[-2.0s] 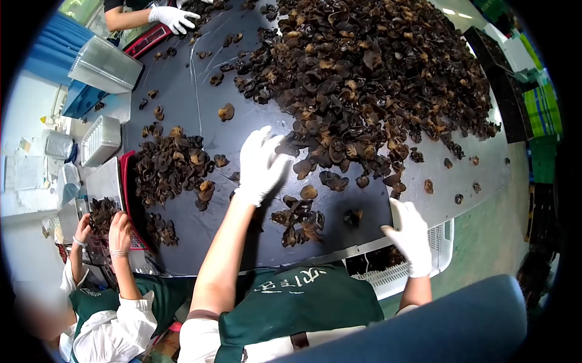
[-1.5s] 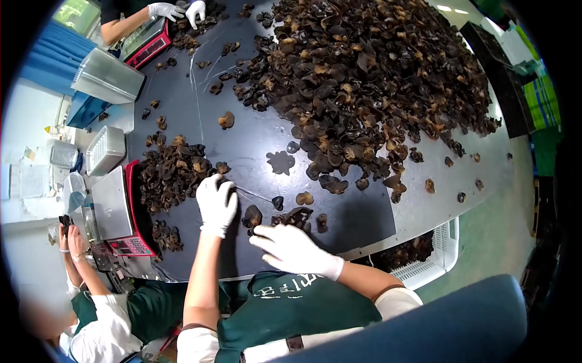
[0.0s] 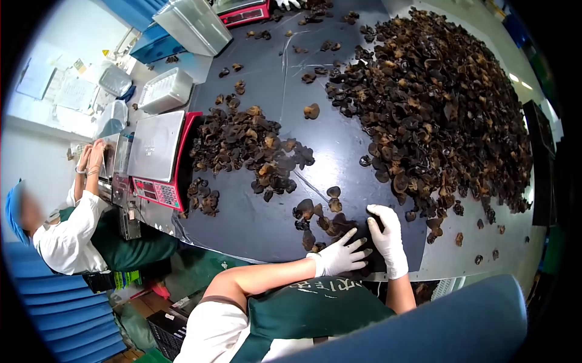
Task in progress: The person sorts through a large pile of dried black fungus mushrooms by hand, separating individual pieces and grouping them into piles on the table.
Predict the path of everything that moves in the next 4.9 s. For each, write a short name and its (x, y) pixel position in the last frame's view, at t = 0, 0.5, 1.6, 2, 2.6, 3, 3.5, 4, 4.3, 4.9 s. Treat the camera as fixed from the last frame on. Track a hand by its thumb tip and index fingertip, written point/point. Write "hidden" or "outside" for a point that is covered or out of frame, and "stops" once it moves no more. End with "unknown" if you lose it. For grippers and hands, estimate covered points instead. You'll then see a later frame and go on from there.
bunch of dark fungus pieces: (318, 224) (343, 209) (292, 159) hidden hidden hidden hidden hidden hidden hidden
left hand: (350, 266)/(365, 261) (242, 175)/(236, 164) (329, 179)/(328, 160) (260, 152)/(259, 133) (220, 187)/(212, 184) (307, 241)/(302, 227) (360, 177)/(361, 156) (377, 162)/(384, 145) (339, 169)/(342, 169) (310, 203)/(314, 180)
right hand: (370, 220)/(371, 209) (349, 246)/(360, 205) (334, 139)/(328, 133) (389, 224)/(379, 222) (312, 243)/(315, 232) (313, 227)/(299, 224) (423, 241)/(422, 236) (387, 173)/(395, 151) (371, 229)/(371, 220) (335, 257)/(334, 236)

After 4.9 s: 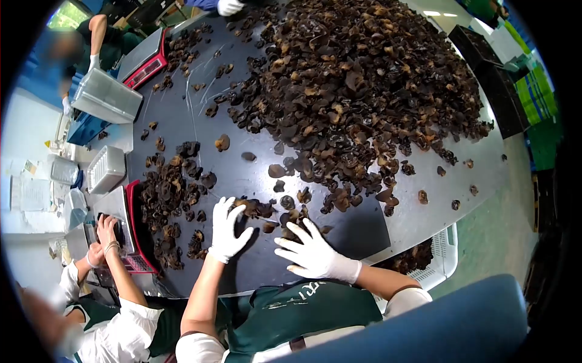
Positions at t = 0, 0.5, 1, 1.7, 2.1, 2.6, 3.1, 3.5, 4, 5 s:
left hand: (250, 228)/(243, 207) (247, 227)/(243, 218) (247, 236)/(238, 221) (306, 261)/(308, 241) (204, 229)/(197, 219) (228, 157)/(216, 140) (238, 171)/(236, 167) (206, 197)/(203, 187) (238, 220)/(240, 209) (213, 237)/(210, 230)
right hand: (290, 269)/(280, 251) (271, 285)/(252, 269) (263, 214)/(257, 208) (330, 229)/(325, 214) (256, 262)/(245, 243) (253, 232)/(246, 206) (257, 240)/(250, 210) (294, 211)/(298, 183) (305, 252)/(302, 232) (267, 224)/(257, 214)

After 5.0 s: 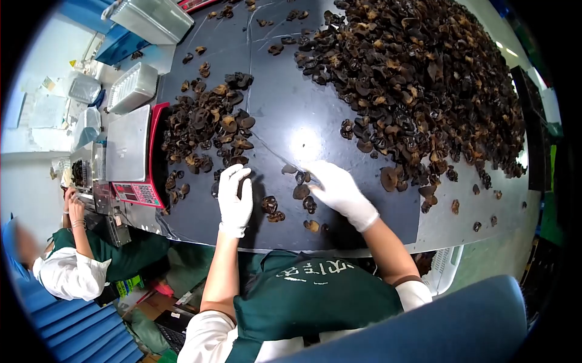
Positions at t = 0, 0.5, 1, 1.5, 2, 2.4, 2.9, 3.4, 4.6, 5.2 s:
curled brown fungus piece: (270, 206) (270, 206) (270, 206) (270, 206) (270, 206) (252, 211) (353, 245) hidden hidden hidden
left hand: (247, 181)/(247, 172) (287, 191)/(290, 180) (357, 229)/(369, 218) (257, 178)/(257, 172) (212, 211)/(211, 205) (243, 219)/(241, 211) (284, 221)/(289, 205) (227, 149)/(223, 136) (290, 140)/(289, 124) (365, 153)/(370, 137)
right hand: (313, 182)/(306, 168) (384, 220)/(380, 213) (379, 265)/(379, 258) (338, 244)/(339, 237) (269, 231)/(264, 220) (261, 219)/(256, 204) (352, 255)/(349, 250) (369, 287)/(372, 283) (405, 163)/(424, 147) (429, 231)/(426, 218)

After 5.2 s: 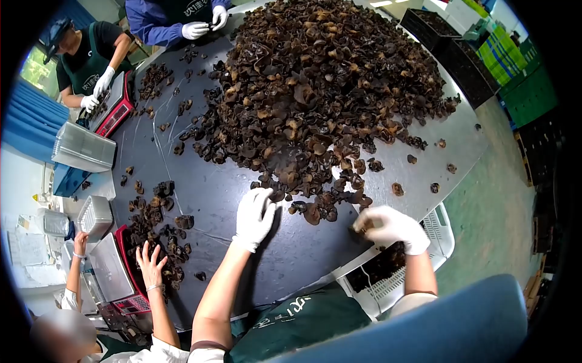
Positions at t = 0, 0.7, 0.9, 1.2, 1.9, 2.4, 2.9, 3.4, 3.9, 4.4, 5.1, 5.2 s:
left hand: (273, 204)/(270, 190) (281, 208)/(282, 204) (293, 214)/(292, 210) (304, 186)/(302, 171) (256, 222)/(251, 207) (248, 253)/(232, 228) (234, 268)/(223, 255) (248, 251)/(242, 240) (262, 282)/(257, 276) (173, 270)/(156, 261) (237, 276)/(237, 269) (196, 269)/(187, 258)
right hand: (363, 236)/(356, 227) (304, 172)/(304, 168) (326, 182)/(323, 178) (372, 189)/(370, 179) (312, 194)/(310, 178) (301, 227)/(295, 202) (278, 248)/(269, 236) (276, 260)/(266, 253) (269, 264)/(253, 252) (276, 249)/(257, 236) (269, 282)/(263, 274) (276, 258)/(269, 250)

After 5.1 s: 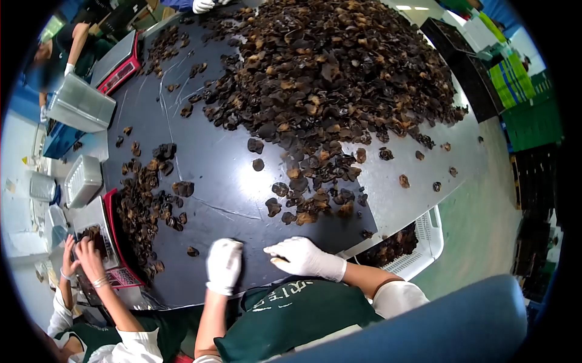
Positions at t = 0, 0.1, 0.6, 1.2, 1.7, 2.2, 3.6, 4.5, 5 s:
handful of dark brown fungus: hidden hidden hidden hidden hidden hidden (369, 156) (396, 164) (423, 154)
left hand: (238, 252)/(238, 244) (192, 241)/(184, 228) (275, 183)/(269, 158) (247, 156)/(250, 136) (268, 183)/(273, 171) (224, 202)/(230, 196) (295, 160)/(295, 148) (317, 191)/(313, 188) (325, 202)/(324, 192)
right hand: (273, 260)/(268, 251) (286, 233)/(280, 224) (302, 186)/(297, 175) (296, 160)/(294, 135) (320, 160)/(315, 155) (235, 211)/(228, 195) (368, 158)/(366, 147) (404, 153)/(397, 144) (431, 139)/(432, 135)

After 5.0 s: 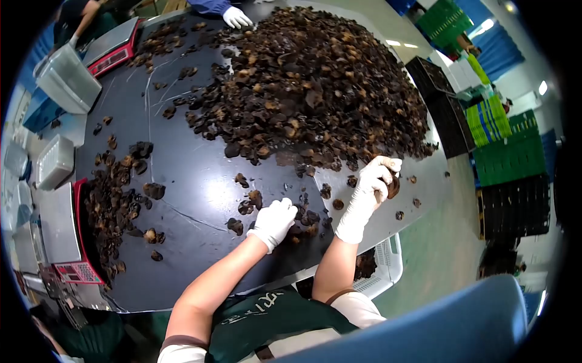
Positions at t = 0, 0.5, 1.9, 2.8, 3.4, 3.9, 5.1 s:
handful of dark brown fungus: (391, 184) (252, 197) (299, 244) (318, 237) (200, 263) hidden hidden
handful of dark brown fungus: hidden (195, 223) (228, 217) hidden hidden hidden hidden
left hand: (292, 221)/(292, 211) (189, 221)/(189, 217) (223, 198)/(230, 205) (272, 273)/(272, 260) (192, 252)/(193, 242) (135, 218)/(144, 207) (283, 257)/(286, 230)
right hand: (399, 172)/(401, 168) (265, 179)/(256, 175) (294, 245)/(291, 234) (319, 223)/(310, 225) (212, 285)/(210, 245) (295, 245)/(289, 237) (342, 201)/(338, 193)

